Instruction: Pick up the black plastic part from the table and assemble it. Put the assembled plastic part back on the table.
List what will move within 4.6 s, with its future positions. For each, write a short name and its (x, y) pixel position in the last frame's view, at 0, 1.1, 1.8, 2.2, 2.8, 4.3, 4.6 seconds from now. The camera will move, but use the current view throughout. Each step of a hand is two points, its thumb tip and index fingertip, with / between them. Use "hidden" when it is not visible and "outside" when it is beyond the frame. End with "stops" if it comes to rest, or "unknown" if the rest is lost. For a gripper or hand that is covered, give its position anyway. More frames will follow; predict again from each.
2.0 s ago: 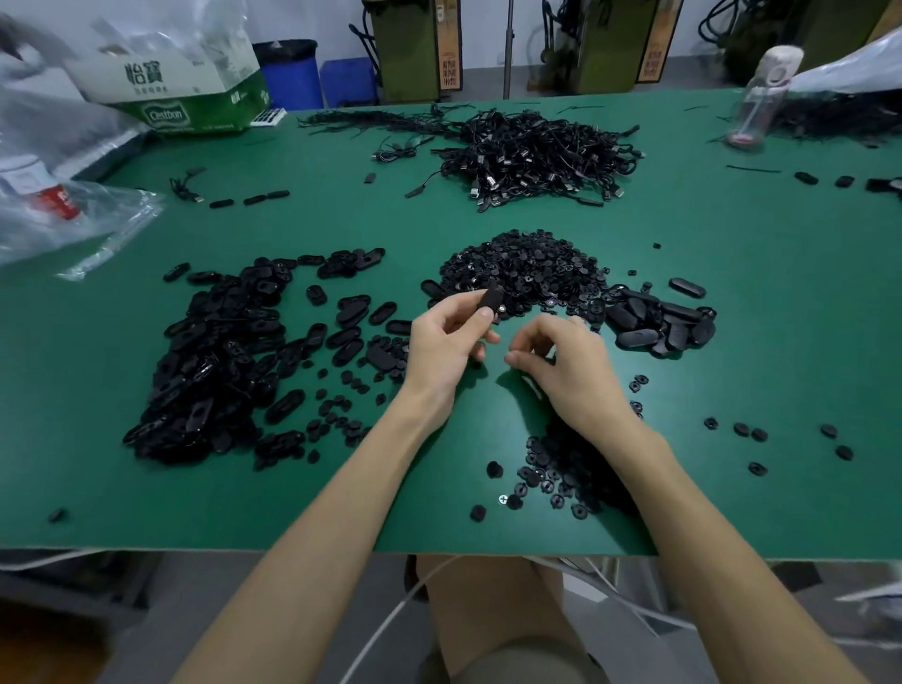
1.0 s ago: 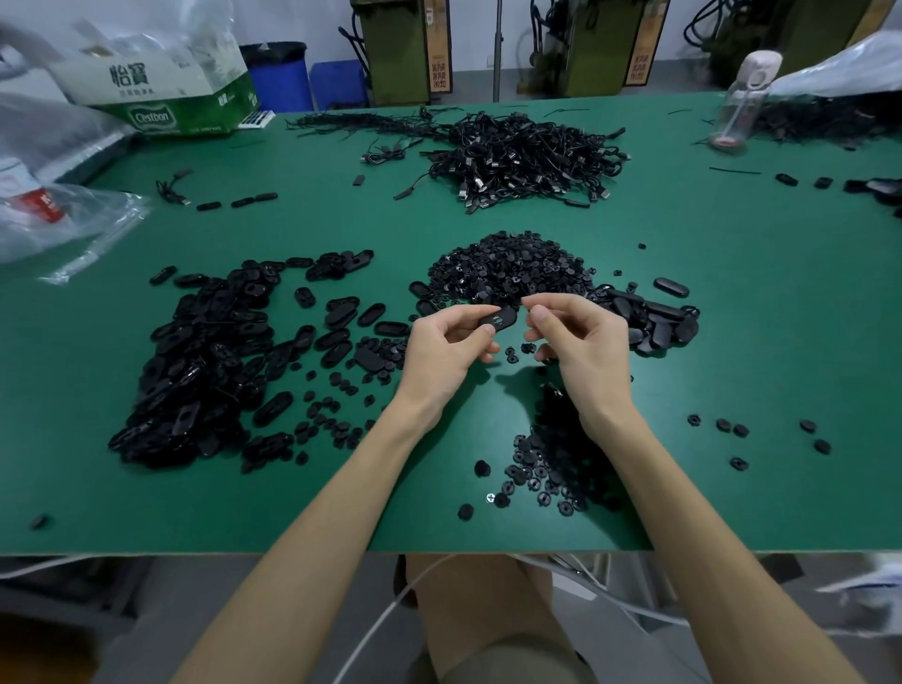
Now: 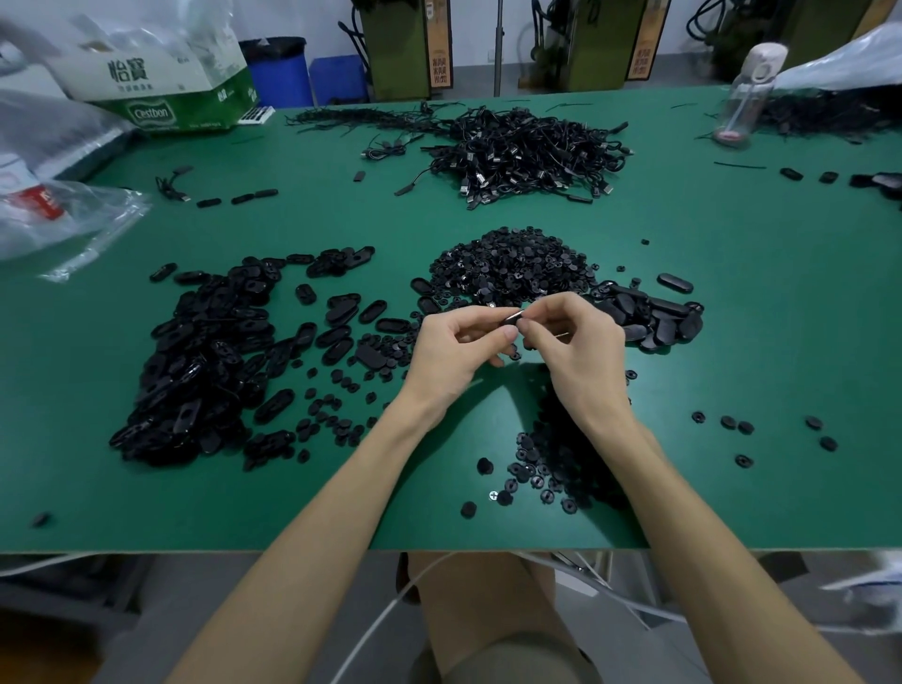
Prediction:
black oval plastic shell: (510, 319) (511, 320) (500, 322) (569, 299) (635, 298) hidden hidden
left hand: (510, 334)/(512, 315) (503, 329)/(510, 315) (500, 328)/(503, 314) (439, 287)/(457, 267) (344, 293)/(342, 290) (462, 299)/(482, 298) (468, 296)/(489, 292)
right hand: (525, 322)/(526, 319) (520, 320)/(523, 316) (513, 329)/(501, 319) (583, 299)/(574, 275) (624, 316)/(654, 285) (517, 336)/(510, 325) (526, 326)/(520, 321)

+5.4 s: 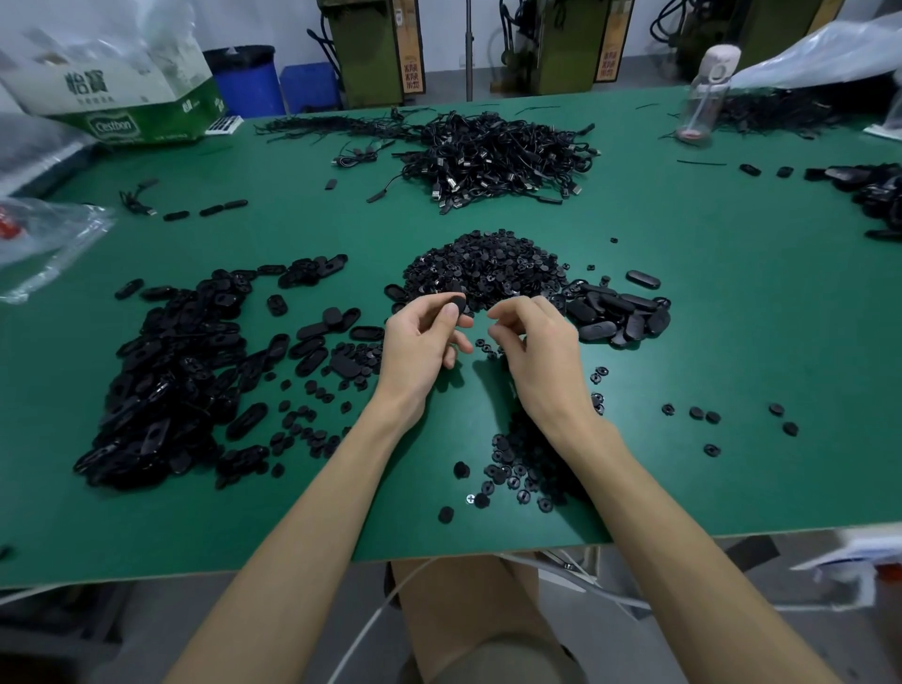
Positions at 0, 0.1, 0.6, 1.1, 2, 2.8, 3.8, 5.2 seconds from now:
black oval plastic shell: (455, 306) (454, 305) (455, 307) (466, 310) (482, 319) (490, 318) (484, 323) (597, 298)
left hand: (451, 310)/(458, 300) (453, 313)/(458, 301) (448, 321)/(461, 303) (464, 318)/(461, 301) (477, 330)/(478, 314) (486, 330)/(485, 313) (475, 334)/(481, 320) (414, 327)/(420, 308)
right hand: (498, 326)/(494, 318) (498, 324)/(498, 320) (502, 316)/(502, 323) (507, 315)/(499, 312) (501, 318)/(499, 315) (505, 313)/(503, 311) (494, 323)/(492, 311) (569, 313)/(614, 285)

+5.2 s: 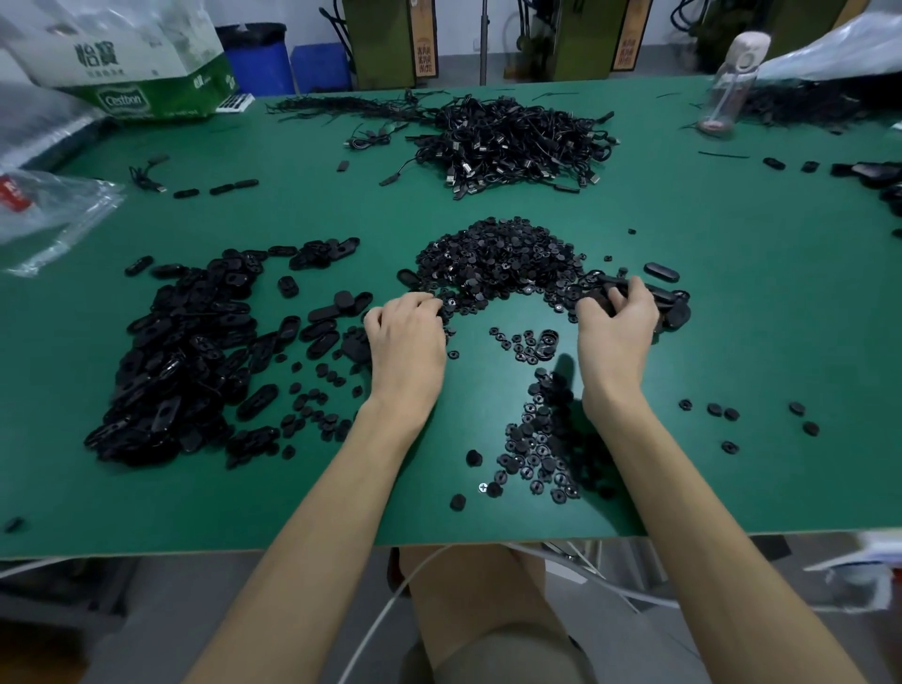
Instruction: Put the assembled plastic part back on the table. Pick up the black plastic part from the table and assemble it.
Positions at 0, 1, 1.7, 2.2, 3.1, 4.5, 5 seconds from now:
left hand: (429, 312)/(435, 294) (495, 318)/(496, 304) (498, 322)/(491, 306) (501, 315)/(488, 320) (244, 357)/(245, 342) (465, 296)/(463, 300) (470, 301)/(466, 306)
right hand: (588, 303)/(634, 276) (513, 306)/(503, 306) (505, 315)/(495, 307) (507, 309)/(498, 307) (513, 304)/(496, 311) (503, 317)/(498, 305) (498, 310)/(498, 302)

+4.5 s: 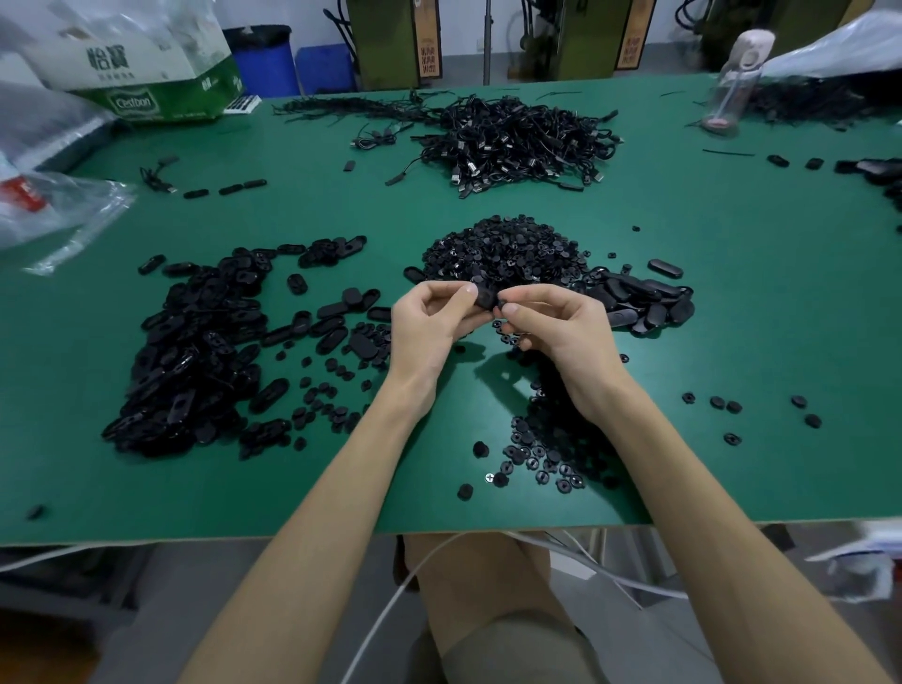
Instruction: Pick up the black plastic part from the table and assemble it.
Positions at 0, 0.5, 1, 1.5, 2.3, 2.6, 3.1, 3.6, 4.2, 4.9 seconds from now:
black oval plastic shell: (483, 296) (488, 301) (488, 302) (488, 299) (485, 291) (496, 296) (502, 305) (495, 301) (502, 308) (494, 315)
left hand: (471, 291)/(469, 295) (476, 296)/(473, 302) (475, 296)/(472, 303) (472, 295)/(472, 300) (483, 306)/(480, 289) (490, 313)/(493, 296) (503, 318)/(504, 299) (494, 308)/(496, 302) (495, 317)/(499, 311) (491, 322)/(507, 306)
right hand: (509, 312)/(504, 300) (505, 304)/(505, 297) (505, 309)/(500, 292) (521, 300)/(521, 292) (514, 300)/(513, 294) (520, 301)/(520, 297) (517, 308)/(513, 303) (515, 312)/(502, 305) (514, 306)/(513, 302) (509, 314)/(508, 310)

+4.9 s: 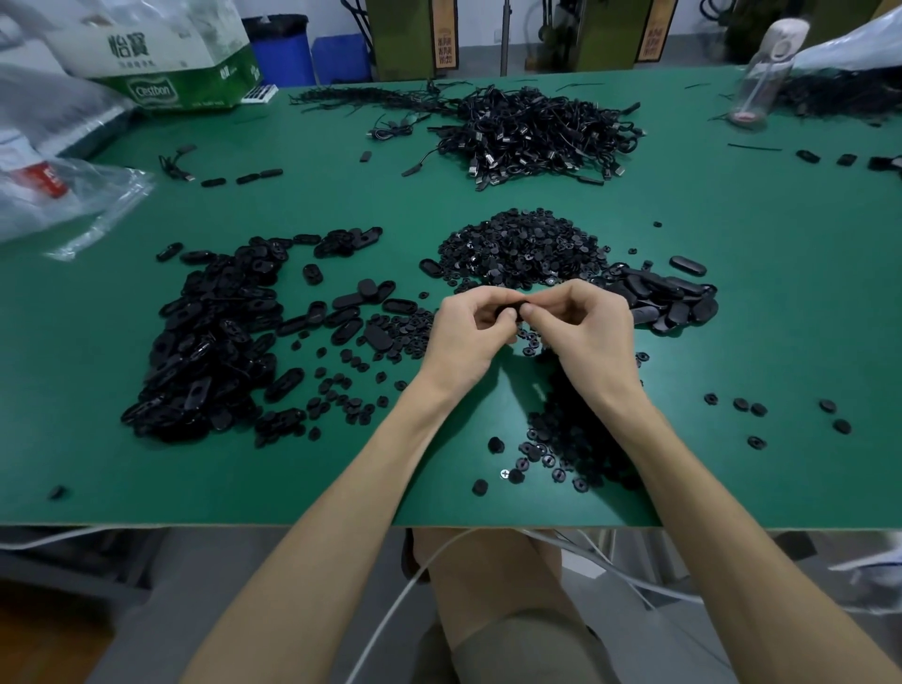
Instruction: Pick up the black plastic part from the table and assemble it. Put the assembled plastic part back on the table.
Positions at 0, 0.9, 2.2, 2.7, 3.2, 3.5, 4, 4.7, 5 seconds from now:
black oval plastic shell: (512, 309) (612, 278) hidden hidden hidden hidden hidden hidden hidden
black oval plastic shell: hidden hidden hidden hidden (443, 324) (504, 305) stops
left hand: (509, 316)/(525, 301) (438, 284)/(460, 272) (275, 316)/(260, 313) (291, 297)/(279, 304) (448, 297)/(437, 301) (504, 316)/(513, 299) (504, 323)/(511, 299) stops
right hand: (528, 308)/(527, 304) (601, 291)/(612, 261) (490, 342)/(490, 293) (504, 338)/(497, 326) (519, 330)/(513, 320) (534, 311)/(537, 295) (541, 312)/(525, 300) stops

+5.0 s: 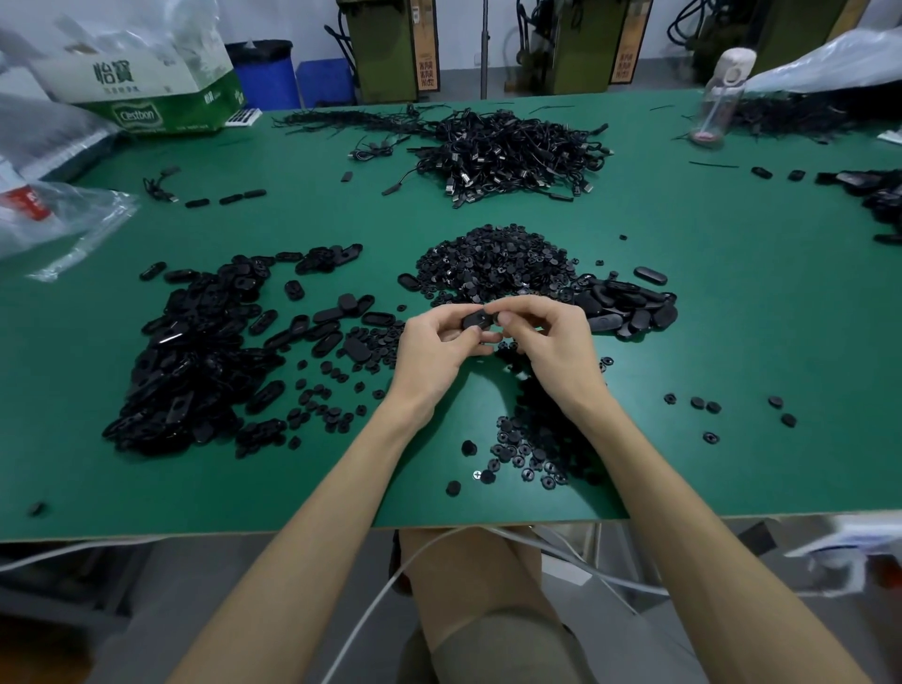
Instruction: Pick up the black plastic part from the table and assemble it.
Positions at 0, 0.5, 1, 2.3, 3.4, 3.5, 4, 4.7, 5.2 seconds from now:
black oval plastic shell: (478, 320) (475, 317) (483, 314) (484, 320) (479, 314) (482, 316) (478, 323) (488, 320) (611, 284)
left hand: (473, 333)/(481, 312) (477, 328)/(479, 317) (479, 322)/(475, 306) (480, 328)/(487, 311) (475, 323)/(474, 313) (474, 324)/(473, 314) (475, 334)/(480, 320) (480, 329)/(483, 319) (238, 344)/(259, 331)
right hand: (505, 317)/(488, 311) (500, 322)/(498, 314) (497, 321)/(494, 315) (499, 319)/(495, 316) (497, 318)/(482, 309) (500, 317)/(484, 302) (494, 326)/(486, 316) (499, 319)/(497, 303) (610, 293)/(627, 278)

